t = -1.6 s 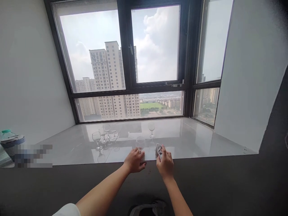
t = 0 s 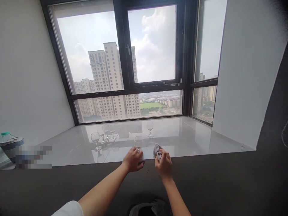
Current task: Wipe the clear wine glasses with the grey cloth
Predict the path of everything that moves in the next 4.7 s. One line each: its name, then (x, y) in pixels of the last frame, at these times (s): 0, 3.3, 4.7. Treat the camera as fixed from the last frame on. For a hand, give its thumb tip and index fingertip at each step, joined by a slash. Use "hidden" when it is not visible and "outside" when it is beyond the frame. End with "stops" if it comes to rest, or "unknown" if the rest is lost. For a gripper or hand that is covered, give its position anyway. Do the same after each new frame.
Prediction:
grey cloth: (158, 152) (150, 153) (157, 151)
right hand: (158, 156)/(159, 150) (149, 149)/(145, 142) (158, 154)/(159, 146)

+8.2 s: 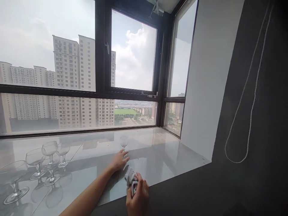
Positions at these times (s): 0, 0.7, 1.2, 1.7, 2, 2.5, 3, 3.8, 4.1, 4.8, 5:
clear wine glass: (124, 143) (125, 146) (125, 147) (126, 148) stops
left hand: (127, 158)/(128, 152) (128, 158)/(128, 156) (129, 160)/(130, 159) (129, 160)/(130, 159) (129, 160)/(130, 159) (130, 158)/(131, 163) stops

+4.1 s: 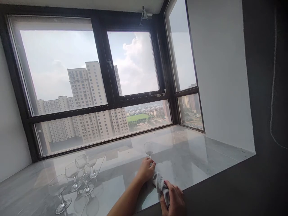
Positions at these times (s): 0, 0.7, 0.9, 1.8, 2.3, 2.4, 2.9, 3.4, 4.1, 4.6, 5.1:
grey cloth: (161, 185) (161, 185) (161, 186) (161, 185) (161, 186) (161, 186) (161, 186) (161, 185) (172, 176) (203, 166) (181, 170)
clear wine glass: (149, 151) (149, 150) (149, 150) (149, 151) (149, 151) (149, 151) (149, 151) (150, 151) (154, 152) (165, 163) (169, 172)
left hand: (155, 162)/(156, 164) (155, 163)/(156, 165) (155, 163)/(156, 165) (155, 164)/(156, 164) (155, 164)/(156, 164) (155, 164)/(156, 164) (155, 164)/(156, 164) (156, 165)/(157, 164) (156, 166)/(158, 167) (158, 175)/(159, 179) (162, 183)/(160, 185)
right hand: (162, 194)/(163, 181) (162, 194)/(163, 182) (162, 194)/(163, 181) (162, 194)/(163, 182) (162, 194)/(163, 181) (162, 194)/(163, 182) (163, 193)/(163, 181) (162, 193)/(163, 181) (172, 180)/(175, 172) (202, 167)/(209, 165) (182, 176)/(180, 160)

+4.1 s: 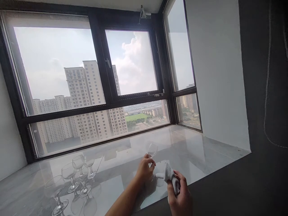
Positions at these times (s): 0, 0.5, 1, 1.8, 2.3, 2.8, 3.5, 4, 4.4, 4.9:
grey cloth: (170, 175) (200, 165) (179, 169) (175, 183) (175, 181) (174, 178) (169, 181) (166, 181) stops
clear wine glass: (152, 152) (163, 163) (167, 171) (168, 179) (167, 179) (167, 176) (90, 175) (83, 181) (83, 183) (93, 188)
left hand: (154, 165)/(156, 167) (156, 174)/(157, 178) (160, 182)/(158, 184) (162, 185)/(155, 184) (162, 183)/(155, 183) (160, 180)/(154, 182) (95, 198)/(99, 188) (83, 209)/(85, 193) (86, 215)/(86, 199) outside/(104, 196)
right hand: (170, 179)/(173, 172) (199, 166)/(206, 164) (180, 175)/(178, 159) (177, 176)/(173, 163) unknown

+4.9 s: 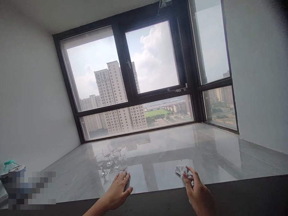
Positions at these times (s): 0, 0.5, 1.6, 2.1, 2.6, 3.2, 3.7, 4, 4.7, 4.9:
grey cloth: (184, 173) (184, 173) (190, 173) (186, 176) (187, 178) (194, 173) (192, 173) stops
clear wine glass: (122, 166) (156, 152) (178, 170) (176, 172) (175, 171) (155, 149) (152, 151) (152, 151) (157, 148) (158, 147)
left hand: (132, 188)/(130, 173) (155, 163)/(156, 167) (169, 168)/(171, 169) (168, 169)/(169, 170) (168, 165)/(169, 166) (155, 155)/(155, 159) (155, 156)/(155, 160) (155, 156)/(154, 158) (159, 159)/(160, 158) (160, 161)/(161, 157)
right hand: (184, 174)/(186, 168) (184, 175)/(185, 169) (191, 168)/(190, 164) (185, 171)/(187, 156) (181, 170)/(184, 157) (189, 171)/(192, 161) (188, 172)/(189, 163) stops

